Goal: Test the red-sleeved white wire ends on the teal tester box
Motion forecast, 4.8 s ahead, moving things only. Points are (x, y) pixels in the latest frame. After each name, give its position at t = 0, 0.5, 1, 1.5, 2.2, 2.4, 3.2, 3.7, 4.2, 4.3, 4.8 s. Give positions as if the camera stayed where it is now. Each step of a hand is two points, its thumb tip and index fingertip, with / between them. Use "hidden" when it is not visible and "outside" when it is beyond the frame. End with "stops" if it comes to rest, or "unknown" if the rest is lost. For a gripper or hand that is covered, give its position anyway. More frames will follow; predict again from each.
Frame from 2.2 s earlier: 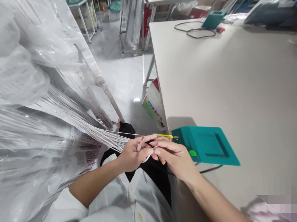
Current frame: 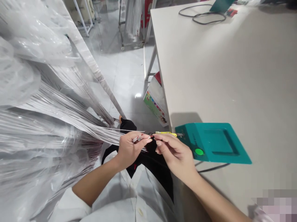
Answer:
white wire with red-sleeved ends: (142, 139) (145, 140) (146, 143) (146, 142) (145, 143) (147, 145) (148, 143) (147, 140) (148, 144) stops
left hand: (149, 139)/(149, 139) (150, 141)/(149, 142) (151, 141)/(150, 144) (153, 143)/(150, 144) (153, 143)/(149, 145) (155, 143)/(152, 146) (152, 144)/(151, 146) (149, 140)/(151, 141) (150, 144)/(152, 144) (151, 144)/(151, 143) (156, 139)/(157, 128)
right hand: (159, 142)/(154, 137) (156, 144)/(154, 140) (157, 141)/(155, 143) (163, 140)/(160, 141) (152, 141)/(150, 141) (153, 139)/(150, 141) (157, 142)/(152, 141) (164, 145)/(157, 140) (158, 142)/(155, 145) (159, 142)/(159, 150) (176, 135)/(171, 129)

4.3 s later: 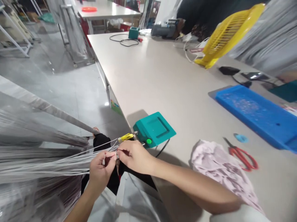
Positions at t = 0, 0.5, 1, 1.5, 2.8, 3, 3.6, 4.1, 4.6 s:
white wire with red-sleeved ends: (114, 158) (114, 160) (116, 151) (117, 152) (113, 157) (112, 166) (106, 151) (109, 158) (111, 156)
yellow clip: (126, 138) (124, 141) (125, 140) (124, 140) (114, 144) stops
left hand: (116, 157)/(115, 157) (118, 150)/(117, 139) (120, 150)/(121, 141) (120, 147)/(118, 139) (114, 153)/(113, 143) (115, 160)/(115, 146) (108, 151)/(107, 142) (116, 155)/(119, 152) (112, 157)/(117, 147)
right hand: (120, 153)/(122, 160) (131, 139)/(126, 135) (130, 138)/(127, 136) (131, 135)/(132, 140) (120, 154)/(115, 149) (113, 157)/(111, 158) (116, 152)/(111, 148) (113, 156)/(108, 155) (113, 152)/(114, 156)

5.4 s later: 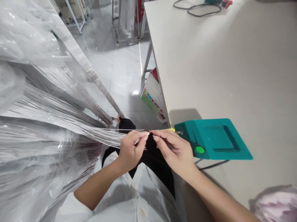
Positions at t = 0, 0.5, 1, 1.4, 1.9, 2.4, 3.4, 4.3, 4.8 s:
white wire with red-sleeved ends: (143, 138) (145, 140) (146, 141) (145, 142) (148, 148) (147, 144) (147, 144) (142, 149) (141, 146)
left hand: (145, 138)/(150, 135) (148, 140)/(152, 141) (147, 139)/(148, 140) (146, 140)/(149, 142) (152, 140)/(151, 144) (150, 142)/(150, 146) (151, 146)/(150, 146) (147, 141)/(146, 142) (146, 137)/(145, 131)
right hand: (156, 138)/(151, 134) (155, 138)/(152, 138) (156, 138)/(154, 139) (155, 141)/(150, 142) (153, 141)/(153, 143) (154, 140)/(150, 141) (153, 141)/(150, 143) (159, 139)/(155, 138) (169, 138)/(168, 132)

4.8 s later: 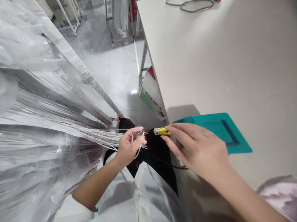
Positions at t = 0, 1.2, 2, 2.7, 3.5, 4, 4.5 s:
white wire with red-sleeved ends: (140, 146) (145, 137) (146, 155) (146, 143) (147, 139) (147, 141) (149, 144)
left hand: (144, 137)/(143, 130) (153, 135)/(152, 127) (155, 149)/(157, 132) (152, 141)/(154, 130) (147, 141)/(149, 140) (148, 141)/(150, 142) (150, 145)/(150, 149)
right hand: (167, 136)/(166, 130) (166, 135)/(162, 120) (153, 146)/(150, 145) (150, 143)/(146, 141) (157, 137)/(151, 134) (155, 137)/(152, 139) (153, 143)/(152, 146)

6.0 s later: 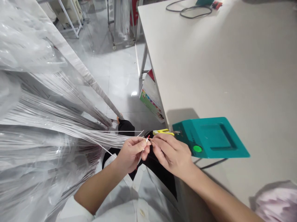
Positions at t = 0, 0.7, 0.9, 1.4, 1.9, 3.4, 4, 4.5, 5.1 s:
white wire with red-sleeved ends: (146, 143) (147, 144) (145, 144) (145, 144) (144, 146) (153, 150) (154, 149) (154, 147) (153, 145)
left hand: (149, 141)/(149, 146) (150, 142)/(151, 147) (149, 142)/(149, 147) (148, 142)/(149, 148) (146, 147)/(150, 149) (159, 138)/(154, 127) stops
right hand: (155, 145)/(150, 142) (158, 142)/(156, 143) (159, 140)/(156, 140) (157, 140)/(153, 139) (152, 145)/(150, 143) (173, 131)/(173, 136) (173, 131)/(174, 135) (173, 132)/(170, 132) (167, 136)/(164, 121)

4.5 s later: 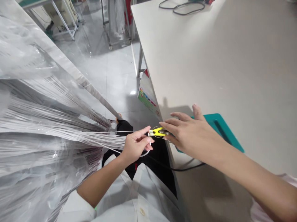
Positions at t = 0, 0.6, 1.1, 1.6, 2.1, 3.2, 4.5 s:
white wire with red-sleeved ends: (149, 147) (148, 144) (139, 147) (139, 161) (140, 158) (104, 162) hidden
bundle of white wires: (74, 133) (74, 133) (74, 133) (74, 133) (74, 133) (81, 127) (82, 148)
left hand: (153, 138)/(150, 127) (152, 139)/(150, 127) (141, 140)/(139, 127) (143, 157)/(144, 137) (141, 154)/(144, 137) (106, 159)/(109, 160) (106, 125)/(104, 126)
right hand: (167, 131)/(164, 131) (162, 135)/(159, 120) (158, 142)/(156, 126) (143, 152)/(139, 148) (151, 145)/(146, 144) (89, 149)/(91, 138) (106, 151)/(106, 149)

